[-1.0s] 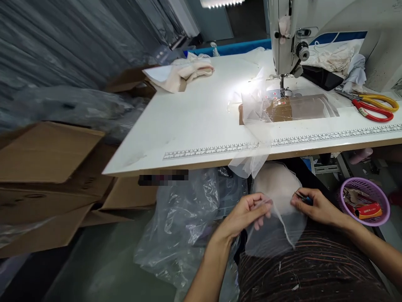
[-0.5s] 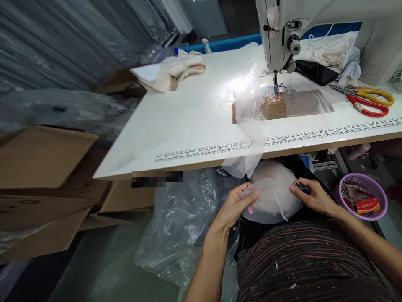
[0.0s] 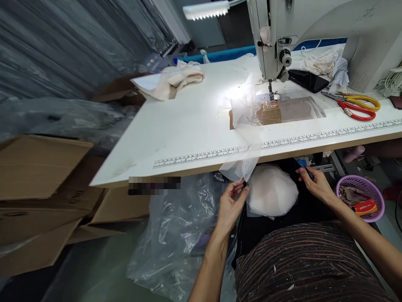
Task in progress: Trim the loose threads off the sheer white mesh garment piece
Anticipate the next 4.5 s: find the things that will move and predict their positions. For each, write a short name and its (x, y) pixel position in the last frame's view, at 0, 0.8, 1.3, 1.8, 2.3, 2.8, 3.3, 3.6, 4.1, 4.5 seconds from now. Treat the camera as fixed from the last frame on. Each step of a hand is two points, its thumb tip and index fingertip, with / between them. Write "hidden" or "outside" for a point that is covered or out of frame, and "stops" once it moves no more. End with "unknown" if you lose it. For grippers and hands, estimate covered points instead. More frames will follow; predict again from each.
small blue-handled thread snips: (308, 173) (263, 197) (281, 237) (261, 201) (246, 210) (251, 215) (265, 208) (273, 207) (300, 179) (292, 185)
sheer white mesh piece: (239, 167) (227, 193) (250, 284) (242, 246) (229, 255) (226, 266) (236, 257) (240, 245) (272, 195) (273, 191)
sheer white mesh piece: hidden (243, 142) (236, 192) (245, 176) stops
chain of sheer white mesh pieces: (246, 120) (246, 120) (245, 131) (242, 132) stops
left hand: (250, 187)/(244, 182) (214, 202)/(216, 198) (252, 230)/(257, 226) (248, 210)/(251, 207) (250, 220)/(253, 222) (255, 225)/(254, 232) (260, 219)/(258, 226) (259, 215)/(257, 222) (259, 181)/(257, 173) (278, 192)/(274, 177)
right hand: (298, 168)/(295, 175) (247, 199)/(258, 210) (271, 253)/(279, 260) (258, 195)/(258, 211) (244, 208)/(254, 219) (245, 217)/(256, 224) (247, 222)/(260, 219) (255, 223)/(261, 221) (289, 180)/(290, 184) (285, 182)/(279, 179)

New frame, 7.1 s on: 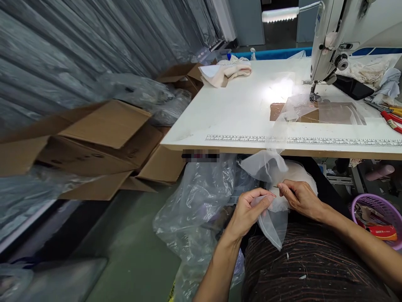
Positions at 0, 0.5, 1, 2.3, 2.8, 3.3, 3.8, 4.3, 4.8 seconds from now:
small blue-handled thread snips: (281, 188) (280, 191) (322, 204) (287, 179) (298, 225) (299, 187) (306, 177) (277, 192) (275, 193)
sheer white mesh piece: (274, 220) (273, 220) (297, 217) (294, 188) stops
sheer white mesh piece: (264, 166) (264, 166) (264, 166) (271, 167) (276, 225) (264, 204) (267, 209) (270, 216) (270, 215)
chain of sheer white mesh pieces: (286, 122) (286, 122) (286, 122) (286, 122) (279, 129) (287, 128) stops
left hand: (274, 195)/(275, 199) (277, 196)/(275, 201) (291, 203)/(286, 204) (267, 161)/(265, 158) (277, 207)/(276, 209) (260, 180)/(260, 182) (279, 194)/(277, 192) (272, 194)/(274, 196) (274, 193)/(274, 199)
right hand: (277, 185)/(280, 200) (276, 189)/(282, 201) (307, 203)/(310, 211) (274, 177)/(270, 180) (282, 224)/(280, 233) (294, 188)/(285, 183) (293, 173)/(286, 173) (277, 186)/(283, 204) (273, 189)/(279, 203)

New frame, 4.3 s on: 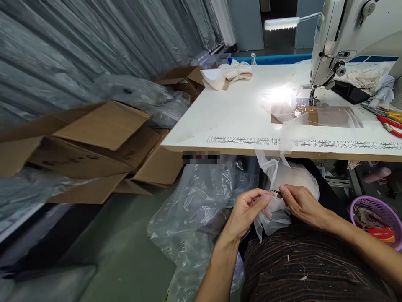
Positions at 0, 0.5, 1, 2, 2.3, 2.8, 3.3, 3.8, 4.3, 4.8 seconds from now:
small blue-handled thread snips: (278, 193) (276, 194) (304, 216) (317, 187) (315, 182) (309, 181) (297, 198) (277, 185) (277, 192) (281, 189)
sheer white mesh piece: (271, 216) (271, 215) (286, 231) (294, 184) (292, 188) stops
sheer white mesh piece: (270, 167) (270, 167) (270, 167) (270, 167) (270, 167) (262, 181) (275, 211) (274, 208) (274, 211) (278, 210)
chain of sheer white mesh pieces: (288, 131) (288, 131) (288, 131) (288, 131) (288, 131) (288, 131) (278, 120) stops
left hand: (274, 195)/(275, 197) (275, 194)/(274, 200) (293, 219)/(290, 221) (304, 195)/(305, 186) (282, 175)/(271, 169) (265, 176)/(263, 184) (280, 193)/(276, 185) (277, 192)/(277, 197) (279, 195)/(274, 203) (280, 194)/(276, 202)
right hand: (278, 187)/(284, 205) (274, 190)/(279, 205) (291, 222)/(294, 222) (312, 183)/(306, 180) (307, 180)/(300, 175) (298, 177)/(290, 173) (282, 198)/(284, 205) (275, 182)/(278, 196) (276, 189)/(280, 206) (280, 187)/(281, 201)

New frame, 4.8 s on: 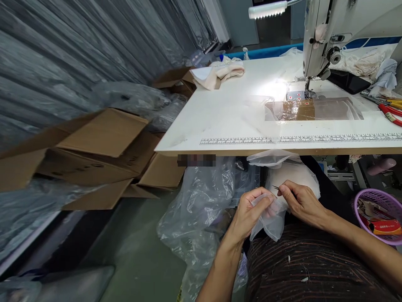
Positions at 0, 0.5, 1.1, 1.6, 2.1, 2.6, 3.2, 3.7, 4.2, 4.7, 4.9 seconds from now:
small blue-handled thread snips: (278, 189) (322, 184) (308, 179) (311, 173) (315, 180) (297, 193) (290, 190) (277, 186) (275, 193) (303, 207) (324, 196)
sheer white mesh piece: (269, 216) (299, 186) (299, 181) (299, 176) stops
sheer white mesh piece: (272, 158) (272, 158) (272, 158) (272, 158) (261, 169) (272, 206) (277, 215) (268, 217) (265, 221) (288, 216) (297, 202)
left hand: (277, 195)/(274, 202) (291, 183)/(287, 178) (299, 190)/(297, 175) (275, 186)/(272, 182) (259, 180)/(260, 178) (277, 224)/(279, 207) (282, 193)/(277, 196) (275, 193)/(276, 197) (276, 196)/(271, 206) (288, 204)/(287, 210) (297, 193)/(293, 194)
right hand: (277, 187)/(280, 201) (308, 184)/(310, 191) (303, 177)/(296, 173) (303, 169)/(297, 170) (301, 175)/(295, 178) (280, 195)/(282, 203) (289, 187)/(285, 201) (275, 185)/(276, 198) (273, 191)/(276, 204) (286, 212)/(292, 214) (309, 194)/(310, 204)

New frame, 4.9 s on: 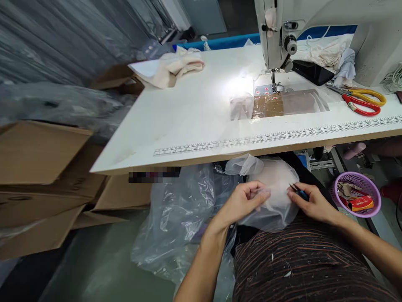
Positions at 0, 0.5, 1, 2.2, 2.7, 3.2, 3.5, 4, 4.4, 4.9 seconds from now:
small blue-handled thread snips: (300, 192) (300, 176) (288, 171) (268, 215) (251, 197) (251, 201) (255, 193) (271, 196) (286, 182) (272, 186)
sheer white mesh piece: (270, 206) (278, 182) (272, 185) (264, 185) stops
sheer white mesh piece: (244, 165) (244, 165) (244, 165) (249, 235) (244, 229) (244, 230) (246, 230) (250, 222) (248, 217) (249, 216)
chain of sheer white mesh pieces: (242, 122) (242, 122) (242, 122) (232, 164) (227, 156) stops
left hand: (273, 194)/(270, 195) (276, 186)/(271, 171) (278, 192)/(273, 180) (246, 211)/(245, 218) (249, 207)/(252, 204) (247, 207)/(251, 207) (249, 208)/(251, 208) (252, 208)/(249, 201) (250, 204)/(247, 199) (251, 205)/(247, 202)
right hand: (284, 193)/(288, 201) (293, 174)/(288, 169) (280, 167)/(273, 168) (254, 221)/(250, 229) (249, 192)/(252, 207) (247, 198)/(252, 210) (250, 192)/(258, 203) (251, 203)/(257, 208) (267, 183)/(270, 192) (254, 195)/(262, 198)

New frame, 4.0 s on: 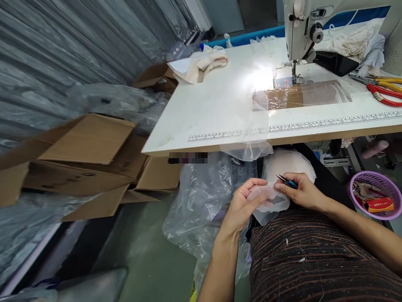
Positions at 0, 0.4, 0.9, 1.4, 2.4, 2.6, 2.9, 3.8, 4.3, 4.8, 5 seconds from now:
small blue-handled thread snips: (288, 181) (304, 170) (290, 171) (287, 179) (303, 171) (280, 180) (311, 176) (293, 185) (295, 181) (293, 181) (291, 181)
sheer white mesh piece: (269, 202) (267, 198) (268, 197) (266, 199) (262, 198) (263, 198) (262, 198) (277, 199) stops
left hand: (271, 190)/(267, 185) (270, 185)/(265, 184) (270, 187)/(265, 186) (269, 189)/(265, 188) (264, 184)/(259, 184) (266, 185)/(262, 184) (264, 184)/(260, 183) (276, 181)/(285, 177) (283, 195)/(280, 188) (282, 184)/(281, 185) (283, 185)/(278, 188)
right hand: (270, 185)/(274, 192) (286, 168)/(286, 179) (275, 177)/(279, 183) (273, 187)/(280, 190) (286, 178)/(279, 174) (265, 189)/(266, 190) (303, 197)/(305, 196) (277, 190)/(275, 196) (283, 185)/(282, 187) (279, 185)/(284, 188) (287, 175)/(286, 192)

